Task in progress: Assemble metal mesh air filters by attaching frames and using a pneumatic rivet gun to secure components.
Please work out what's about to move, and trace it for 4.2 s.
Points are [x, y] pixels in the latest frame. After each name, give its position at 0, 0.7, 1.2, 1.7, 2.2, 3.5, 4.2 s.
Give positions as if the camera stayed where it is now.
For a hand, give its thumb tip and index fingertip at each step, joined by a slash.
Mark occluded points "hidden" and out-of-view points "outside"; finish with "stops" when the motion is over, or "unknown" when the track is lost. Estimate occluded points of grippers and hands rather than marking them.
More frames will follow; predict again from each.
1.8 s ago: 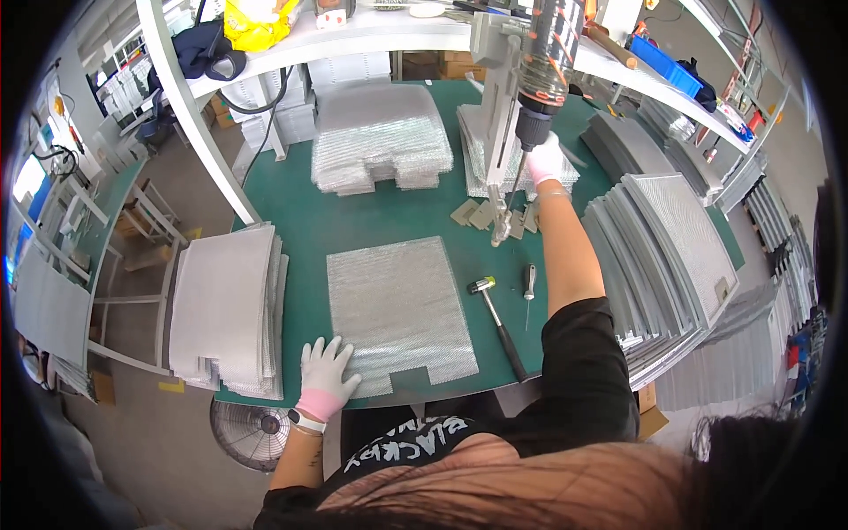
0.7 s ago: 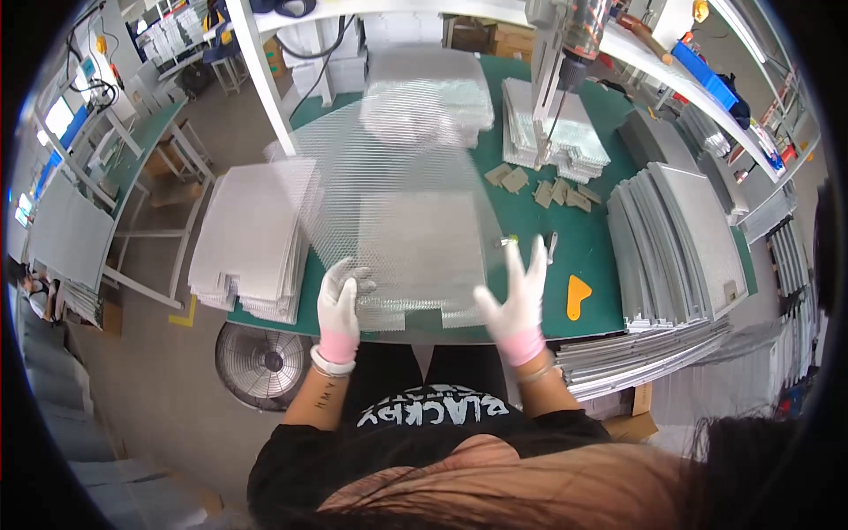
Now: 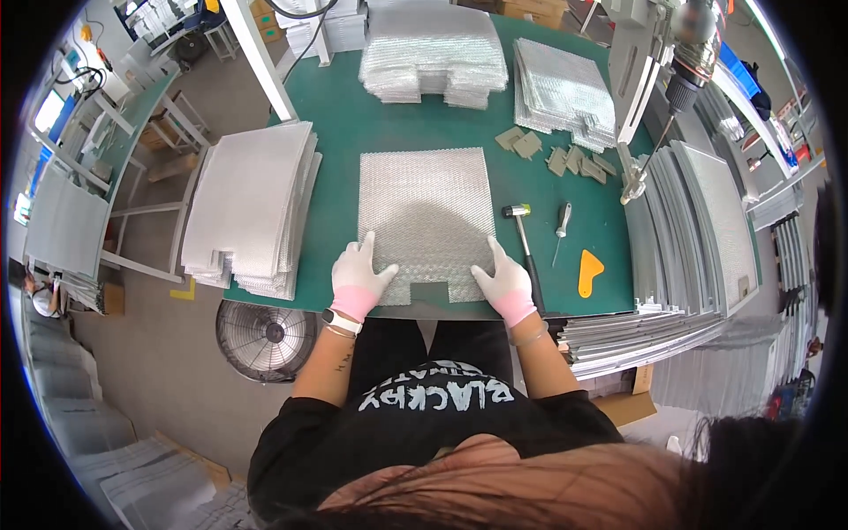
notched metal mesh sheet: [427, 223] [431, 228] [424, 248] [424, 248] [427, 249] [428, 253] [448, 279]
small olive-grey latch plate: [527, 146] [532, 147] [469, 310] [435, 332] [437, 333] [437, 327] [476, 348]
left hand: [393, 268]/[368, 232] [394, 279]/[392, 240] [418, 369]/[420, 364] [405, 325]/[417, 326] [377, 316]/[383, 319] [424, 369]/[430, 365] [474, 331]/[483, 296]
right hand: [476, 268]/[496, 233] [515, 156]/[531, 135] [486, 309]/[494, 297] [440, 330]/[435, 330] [438, 331]/[436, 335] [449, 327]/[438, 328] [487, 332]/[481, 327]

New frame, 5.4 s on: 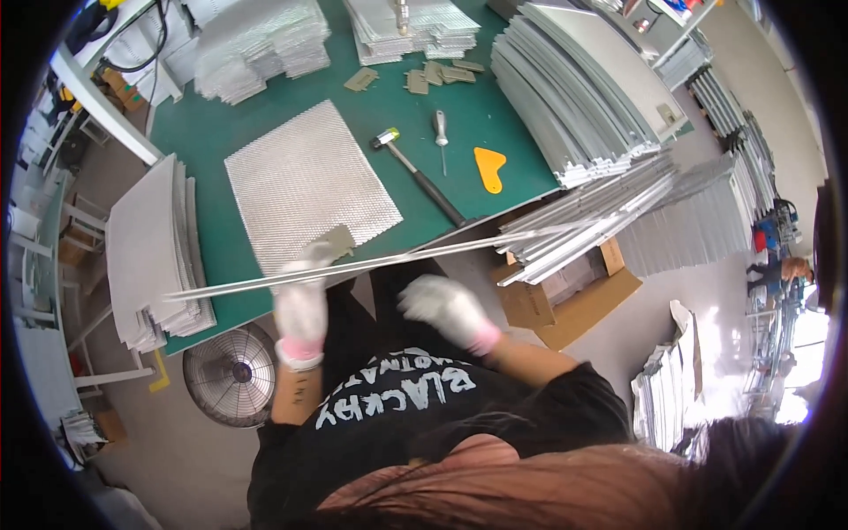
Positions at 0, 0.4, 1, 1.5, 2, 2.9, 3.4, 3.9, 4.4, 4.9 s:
notched metal mesh sheet: [310, 185] [310, 185] [310, 185] [310, 185] [289, 177] [305, 174] [294, 162] [192, 151] [208, 3] [281, 173]
small olive-grey latch plate: [333, 244] [333, 244] [333, 244] [333, 244] [309, 225] [329, 218] [337, 213] [299, 269] [273, 149] [323, 238]
aluminium frame strip: [398, 260] [408, 357] [445, 295] [437, 293] [426, 282] [436, 266] [448, 268] [419, 276] [394, 203] [397, 203]
left hand: [288, 273]/[309, 263] [267, 340]/[299, 330] [361, 295]/[376, 278] [384, 253]/[399, 260] [355, 199]/[365, 195] [278, 259]/[272, 242] [258, 265]/[240, 240] [211, 354]/[206, 333] [179, 211]/[171, 203] [232, 252]/[219, 225]
right hand: [453, 300]/[432, 290] [653, 181]/[637, 182] [397, 226]/[394, 220] [412, 256]/[411, 222] [409, 250]/[400, 223] [376, 184]/[382, 189] [400, 183]/[401, 186] [398, 204]/[375, 187] [372, 106]/[393, 119] [386, 161]/[376, 138]

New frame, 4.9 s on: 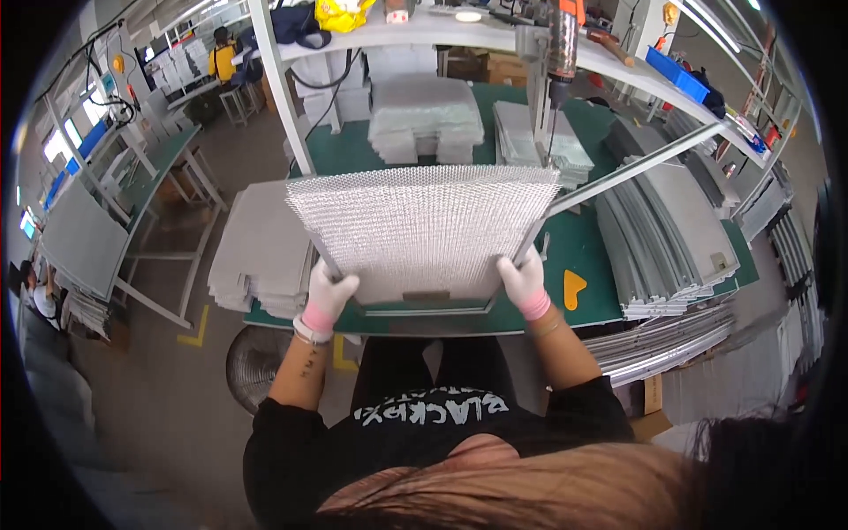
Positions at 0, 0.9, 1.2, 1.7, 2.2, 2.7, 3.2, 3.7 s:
notched metal mesh sheet: [424, 235] [423, 263] [436, 358] [440, 368] [441, 372] [430, 259] [430, 254] [424, 252]
small olive-grey latch plate: [427, 297] [418, 294] [421, 304] [424, 311] [423, 303] [422, 294] [421, 280] [423, 293]
aluminium frame strip: [498, 289] [512, 258] [504, 310] [509, 318] [510, 322] [524, 242] [517, 243] [508, 252]
left hand: [356, 274]/[355, 250] [336, 269]/[340, 257] [384, 374]/[406, 356] [357, 331]/[371, 326] [464, 314]/[477, 309] [347, 283]/[340, 281] [349, 275]/[344, 271] [346, 252]/[343, 242]
right hand: [500, 255]/[498, 236] [527, 227]/[522, 224] [550, 370]/[557, 361] [555, 378]/[553, 374] [555, 393]/[547, 372] [518, 241]/[513, 242] [520, 238]/[584, 198] [525, 219]/[513, 168]

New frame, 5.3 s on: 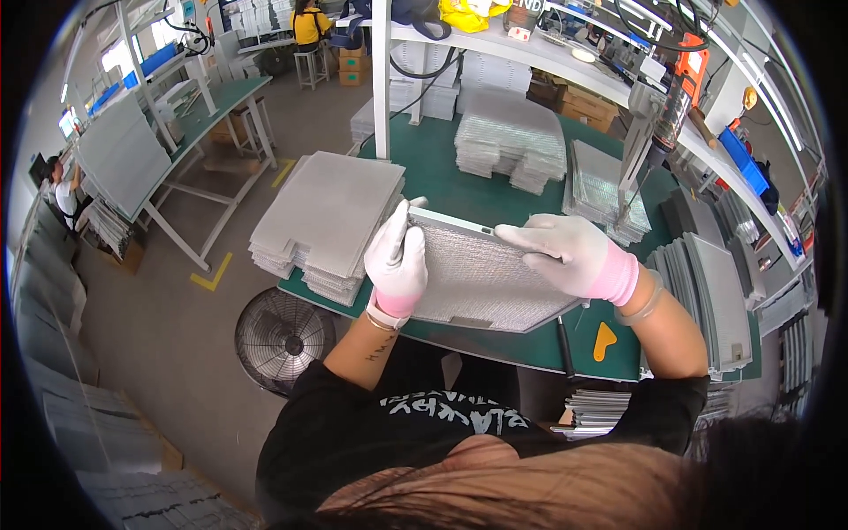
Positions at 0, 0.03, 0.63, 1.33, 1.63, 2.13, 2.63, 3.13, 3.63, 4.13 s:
notched metal mesh sheet: [484, 276] [483, 276] [496, 245] [484, 238] [485, 237] [485, 235] [486, 237] [484, 233] stops
small olive-grey latch plate: [470, 322] [470, 322] [454, 292] [433, 218] [437, 215] [438, 215] [440, 216] [437, 215] [439, 209] [442, 210]
aluminium frame strip: [466, 227] [466, 227] [526, 199] [497, 208] [498, 207] [500, 203] [500, 206] [497, 199] stops
mallet with black handle: [564, 339] [564, 339] [564, 339] [702, 297] [670, 291] [643, 296] [579, 325] [560, 329] stops
orange and grey rivet gun with feeder: [656, 119] [656, 119] [656, 119] [656, 119] [656, 119] [656, 119] [656, 119] [650, 147] [681, 171] [647, 192]
left hand: [413, 230]/[406, 200] [412, 230]/[405, 200] [439, 180]/[443, 161] [586, 283]/[588, 252] [587, 270]/[572, 270] [584, 268]/[576, 260] [588, 275]/[578, 266] [592, 267]/[576, 268] [588, 269]/[584, 256] [574, 272]/[583, 260]
right hand: [536, 255]/[502, 231] [537, 255]/[502, 231] [581, 308]/[587, 286] [675, 353]/[697, 314] [664, 349]/[682, 311] [648, 352]/[658, 315] [583, 349]/[592, 321] [728, 123]/[710, 91] [745, 132]/[731, 111] [713, 183]/[696, 151]

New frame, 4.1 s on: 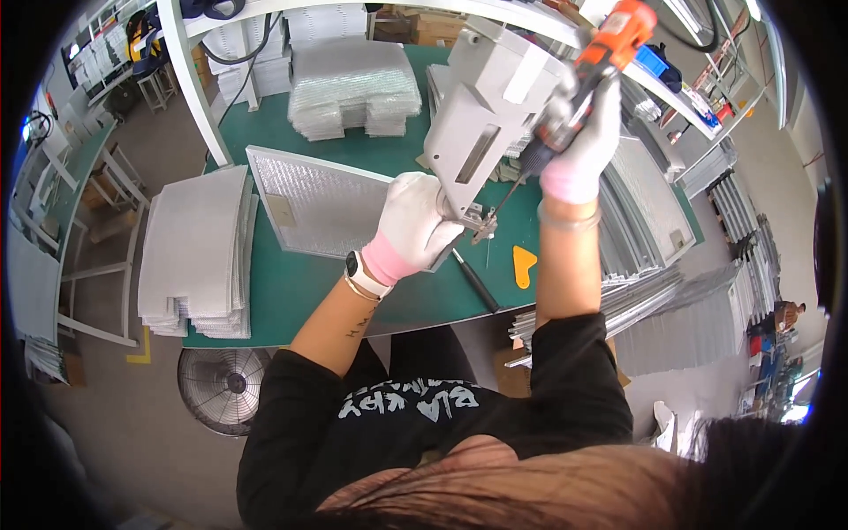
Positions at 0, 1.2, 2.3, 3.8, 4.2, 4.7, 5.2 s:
small olive-grey latch plate: [280, 209] [290, 214] [287, 209] hidden [296, 202] stops
aluminium frame strip: [334, 167] [340, 179] [340, 172] hidden [344, 171] [342, 167] [292, 206]
orange and grey rivet gun with feeder: [519, 106] [504, 120] [491, 70] [440, 131] [512, 80] [496, 76] [421, 99]
left hand: [455, 221]/[463, 204] [464, 231]/[463, 209] [467, 207]/[464, 206] [468, 224]/[463, 223] [467, 212]/[477, 198] [466, 215]/[471, 198] [467, 216]/[466, 207]
right hand: [611, 77]/[578, 43] [595, 114]/[555, 83] [599, 30]/[570, 24] [556, 72]/[454, 36] [632, 20]/outside [613, 36]/[565, 3] [536, 34]/[449, 51]

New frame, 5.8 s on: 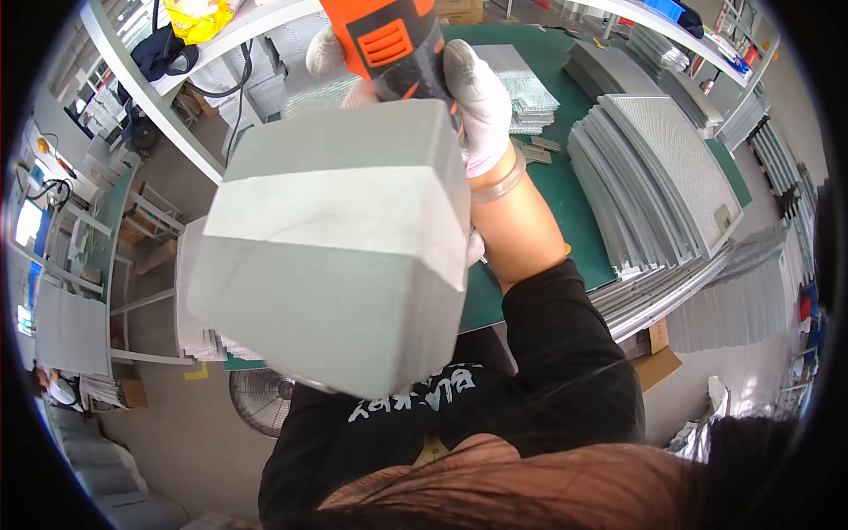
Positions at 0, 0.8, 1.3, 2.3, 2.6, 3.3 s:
notched metal mesh sheet: [320, 245] [328, 244] [384, 317] [475, 383] [473, 390] [493, 391]
small olive-grey latch plate: [286, 241] [283, 250] [335, 267] hidden hidden hidden
aluminium frame strip: [299, 229] [321, 208] [434, 278] [483, 358] [482, 369] [497, 380]
orange and grey rivet gun with feeder: [358, 205] [440, 60] [434, 125] [459, 226] [448, 250] [446, 289]
left hand: [471, 225]/[463, 232] [465, 229]/[458, 227] [383, 410]/[384, 402] [447, 364]/[435, 353] [452, 374]/[443, 359] [468, 387]/[468, 365]
right hand: [465, 34]/[308, 66] outside outside [616, 157]/[522, 81] [599, 185]/[510, 157] [526, 297]/[455, 217]

